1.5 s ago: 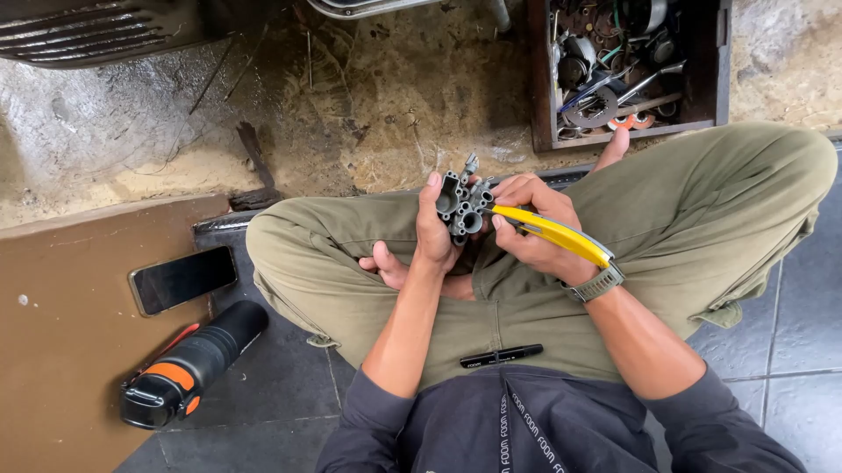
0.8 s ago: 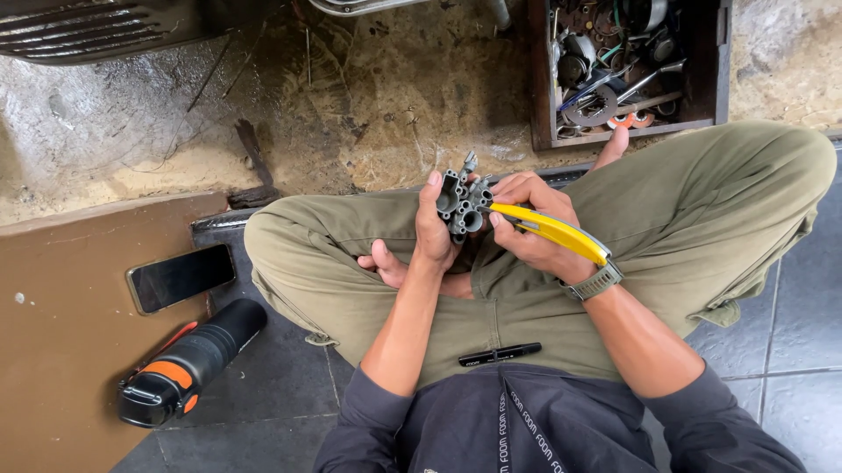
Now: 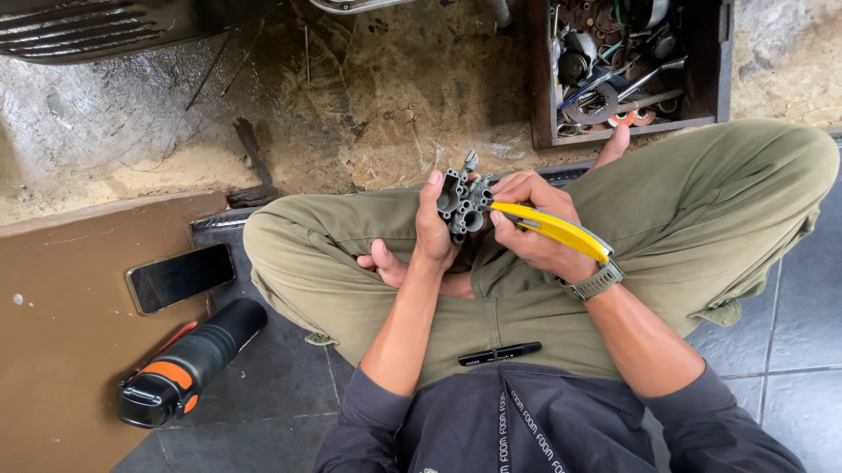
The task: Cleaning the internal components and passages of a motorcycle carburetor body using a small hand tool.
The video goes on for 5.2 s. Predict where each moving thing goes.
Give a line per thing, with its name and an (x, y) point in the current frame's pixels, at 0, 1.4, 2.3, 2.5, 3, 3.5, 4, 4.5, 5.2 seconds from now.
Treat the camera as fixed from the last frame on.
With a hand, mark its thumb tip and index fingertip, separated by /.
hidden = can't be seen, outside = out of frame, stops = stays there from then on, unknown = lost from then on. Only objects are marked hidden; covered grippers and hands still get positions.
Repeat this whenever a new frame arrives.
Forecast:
yellow and grey utility knife: (553, 227) (553, 226) (550, 228) (548, 228) (553, 233) (538, 235) (530, 239) (538, 227) (540, 222)
left hand: (428, 173)/(471, 175) (431, 171)/(473, 175) (436, 170)/(475, 174) (435, 171)/(475, 175) (431, 169)/(475, 173) (421, 168)/(469, 171) (422, 169)/(465, 170) (437, 175)/(464, 162) (445, 175)/(469, 167)

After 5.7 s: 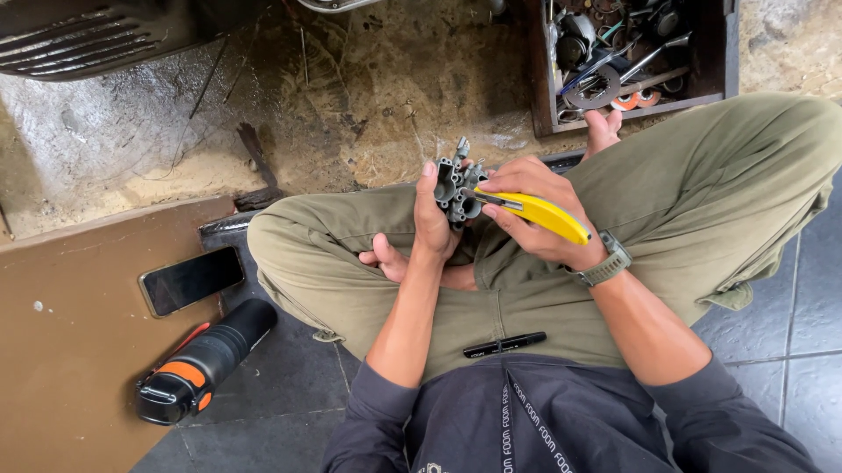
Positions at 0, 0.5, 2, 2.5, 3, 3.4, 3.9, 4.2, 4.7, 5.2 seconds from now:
yellow and grey utility knife: (538, 213) (542, 207) (548, 192) (541, 197) (543, 196) (540, 187) (536, 186) (538, 182) (536, 180) (539, 169)
left hand: (423, 164)/(469, 158) (420, 164)/(471, 162) (421, 161)/(462, 155) (433, 168)/(444, 156) (429, 168)/(438, 154) (431, 171)/(437, 153) (428, 171)/(442, 154) stops
right hand: (487, 203)/(487, 187) (491, 200)/(495, 182) (494, 184)/(498, 168) (490, 189)/(500, 170) (494, 185)/(504, 168) (491, 184)/(503, 176) (487, 195)/(493, 174) (489, 190)/(507, 171) (498, 189)/(503, 164) (497, 179)/(519, 182)

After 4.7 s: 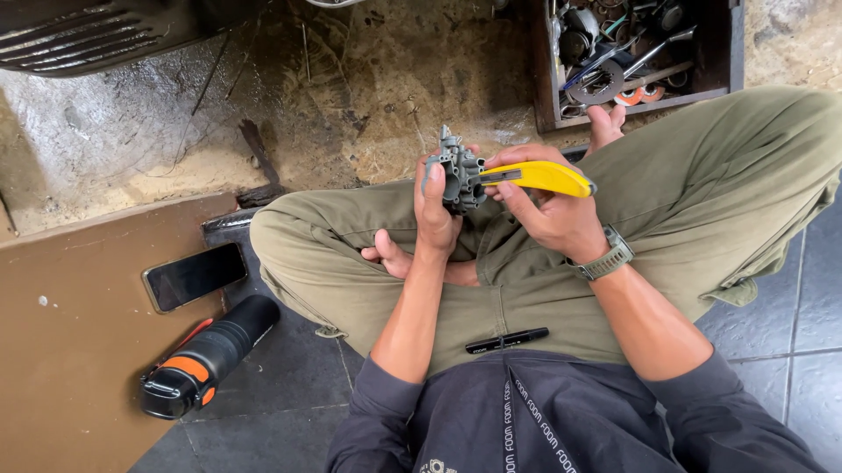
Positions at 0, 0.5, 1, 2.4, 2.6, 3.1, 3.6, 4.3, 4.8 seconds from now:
yellow and grey utility knife: (539, 176) (543, 165) (542, 167) (536, 184) (535, 180) (533, 179) (525, 174) (524, 166) (530, 161)
right hand: (501, 185)/(505, 160) (500, 175)/(523, 178) (503, 181)/(531, 130) (498, 185)/(503, 161) (509, 185)/(510, 157) (503, 182)/(523, 169) (515, 191)/(528, 167) (541, 180)/(542, 159) (538, 171)/(530, 152)

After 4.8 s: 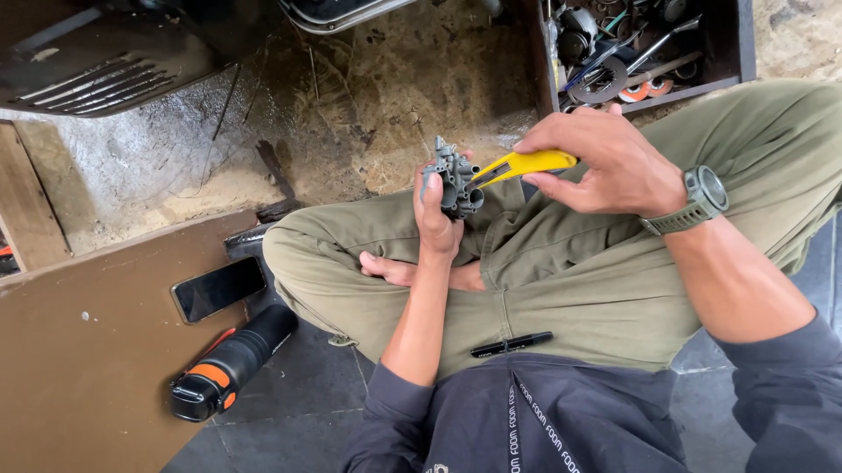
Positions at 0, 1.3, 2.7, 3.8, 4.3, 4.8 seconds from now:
yellow and grey utility knife: (525, 164) (521, 179) (521, 177) (519, 187) stops
right hand: (534, 173)/(524, 155) (516, 191)/(516, 176) (508, 180)/(497, 168) (496, 209)/(505, 187) (497, 199)/(497, 181) (502, 211)/(496, 181)

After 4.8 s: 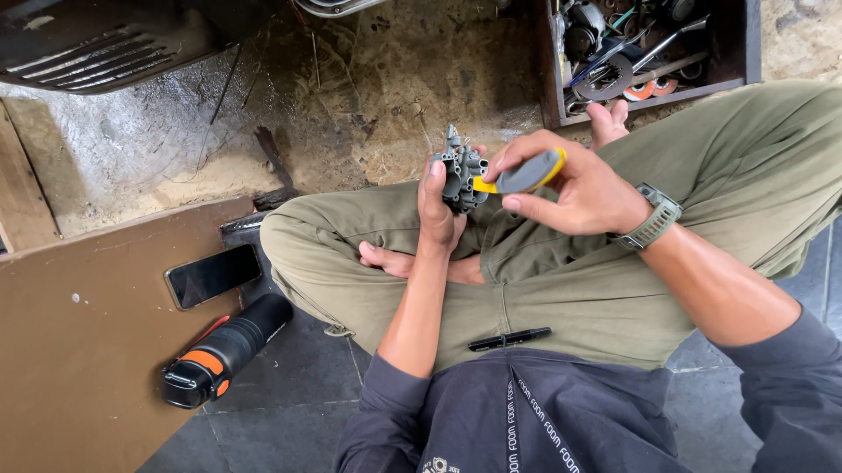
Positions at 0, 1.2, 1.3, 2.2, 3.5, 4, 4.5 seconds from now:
right hand: (509, 203)/(505, 172) (500, 199)/(501, 171) (500, 202)/(515, 171) (499, 189)/(517, 169) (510, 190)/(506, 160) (499, 185)/(511, 163) (500, 191)/(520, 171)

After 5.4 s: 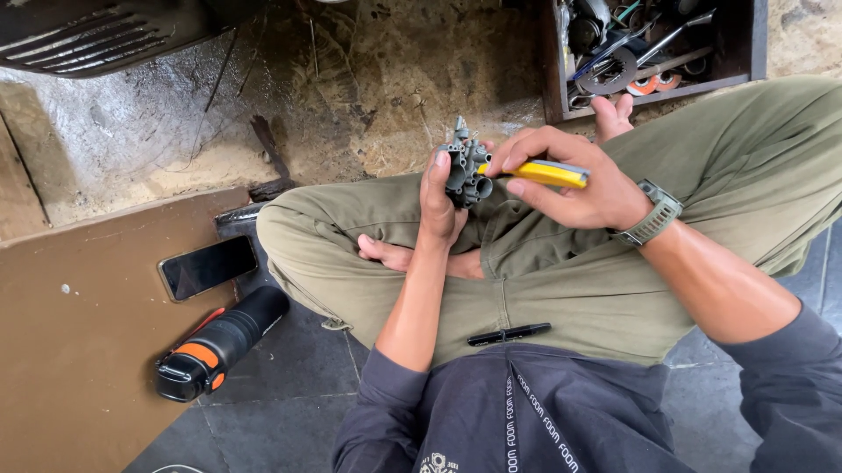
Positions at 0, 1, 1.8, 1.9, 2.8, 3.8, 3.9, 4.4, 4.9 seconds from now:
right hand: (508, 182)/(510, 168) (500, 195)/(527, 173) (503, 186)/(524, 173) (498, 178)/(509, 159) (507, 183)/(502, 174) (509, 183)/(505, 165) (508, 179)/(505, 160) (505, 197)/(512, 170) (507, 172)/(511, 161)

